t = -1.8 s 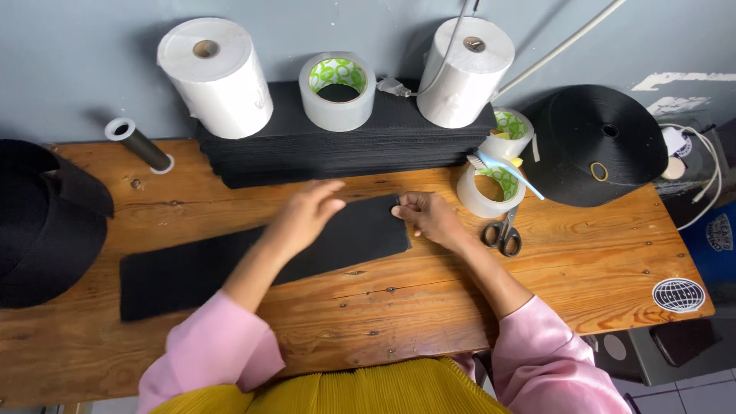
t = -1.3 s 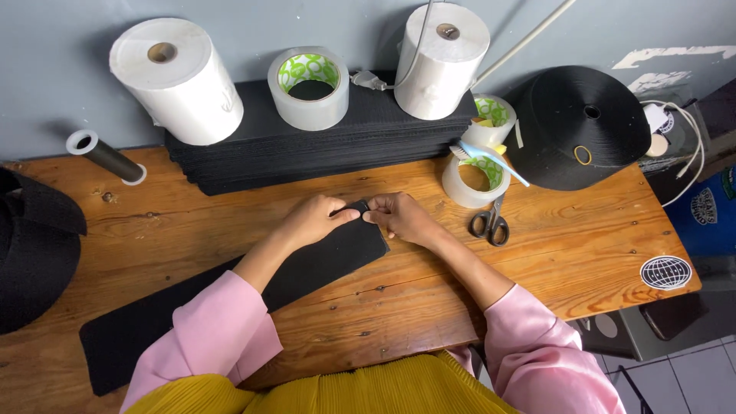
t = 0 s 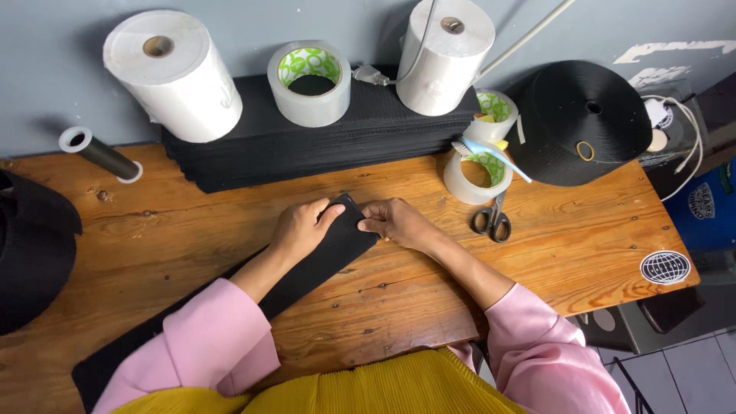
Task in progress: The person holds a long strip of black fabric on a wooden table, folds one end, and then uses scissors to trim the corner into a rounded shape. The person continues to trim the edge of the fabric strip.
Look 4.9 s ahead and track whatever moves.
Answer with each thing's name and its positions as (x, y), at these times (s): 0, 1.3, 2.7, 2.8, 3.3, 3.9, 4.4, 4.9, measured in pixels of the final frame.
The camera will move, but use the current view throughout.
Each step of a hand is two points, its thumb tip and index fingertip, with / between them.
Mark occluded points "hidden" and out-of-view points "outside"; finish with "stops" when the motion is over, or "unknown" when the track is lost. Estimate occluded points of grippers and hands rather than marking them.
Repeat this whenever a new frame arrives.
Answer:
long black fabric strip: (290, 281) (298, 295) (295, 284) stops
left hand: (342, 204)/(319, 222) (347, 216)/(329, 227) (357, 209)/(324, 221) (356, 209)/(325, 219) (348, 200)/(337, 202) (336, 196)/(339, 206) stops
right hand: (358, 227)/(363, 230) (366, 234)/(367, 235) (364, 223)/(365, 223) (364, 223)/(363, 223) (363, 221)/(365, 227) (362, 219)/(367, 228) (380, 249)/(357, 218) (378, 245)/(361, 226)

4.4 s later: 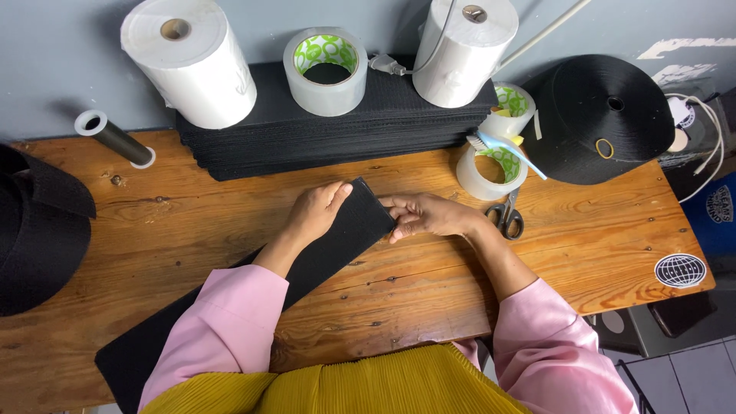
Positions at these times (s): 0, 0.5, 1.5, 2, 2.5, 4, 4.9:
left hand: (348, 186)/(349, 195) (348, 185)/(347, 197) (349, 187)/(342, 204) (352, 182)/(351, 193) (357, 192)/(341, 208) (345, 196)/(336, 194) (344, 199)/(335, 198)
right hand: (390, 239)/(367, 207) (388, 236)/(372, 216) (382, 209)/(382, 218) (380, 210)/(385, 220) (379, 209)/(385, 221) (371, 206)/(367, 213) (479, 226)/(486, 217)

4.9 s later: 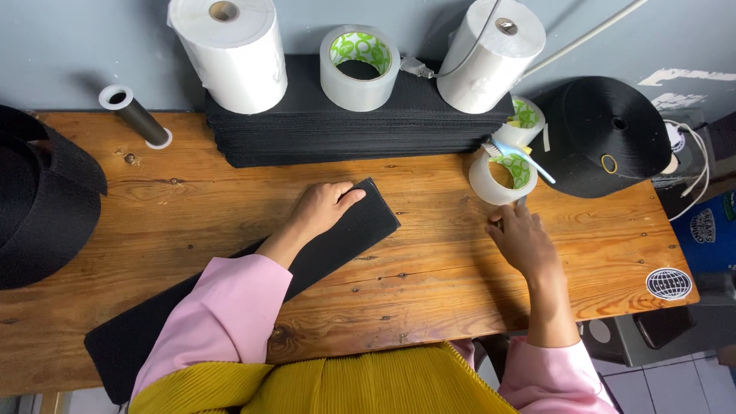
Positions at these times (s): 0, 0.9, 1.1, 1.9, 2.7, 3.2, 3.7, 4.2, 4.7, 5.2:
long black fabric strip: (306, 263) (306, 262) (305, 260) (299, 254) (294, 255) (291, 256) (286, 253) (284, 251) (285, 250) (291, 249)
black-handled scissors: (519, 205) (425, 200) (426, 201) (408, 210) (399, 197) (395, 207) (390, 205) (386, 212) stops
left hand: (363, 192)/(351, 191) (360, 188)/(335, 206) (357, 187)/(333, 204) (345, 176)/(323, 196) (344, 178)/(322, 199) (345, 181)/(325, 201) (327, 170)/(305, 191) (321, 169)/(304, 189) (320, 168)/(305, 188) (329, 166)/(311, 187)
right hand: (488, 227)/(495, 219) (431, 232)/(441, 219) (435, 232)/(453, 211) (407, 225)/(403, 231) (380, 218)/(391, 200) (378, 221)/(391, 201) (384, 222)/(389, 221) (383, 226)/(388, 233) stops

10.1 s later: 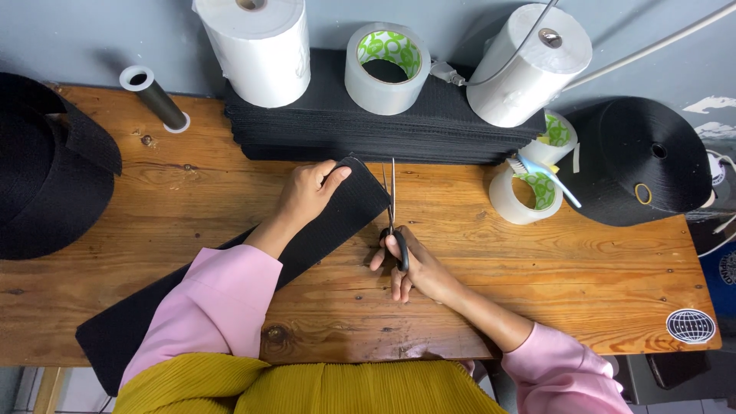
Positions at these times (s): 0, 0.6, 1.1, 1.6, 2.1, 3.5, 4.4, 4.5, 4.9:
black-handled scissors: (392, 223) (404, 223) (409, 221) (410, 225) (407, 223) stops
right hand: (388, 234)/(381, 245) (401, 237)/(402, 246) (407, 237)/(414, 245) (410, 239)/(420, 245) (407, 238)/(414, 245) stops

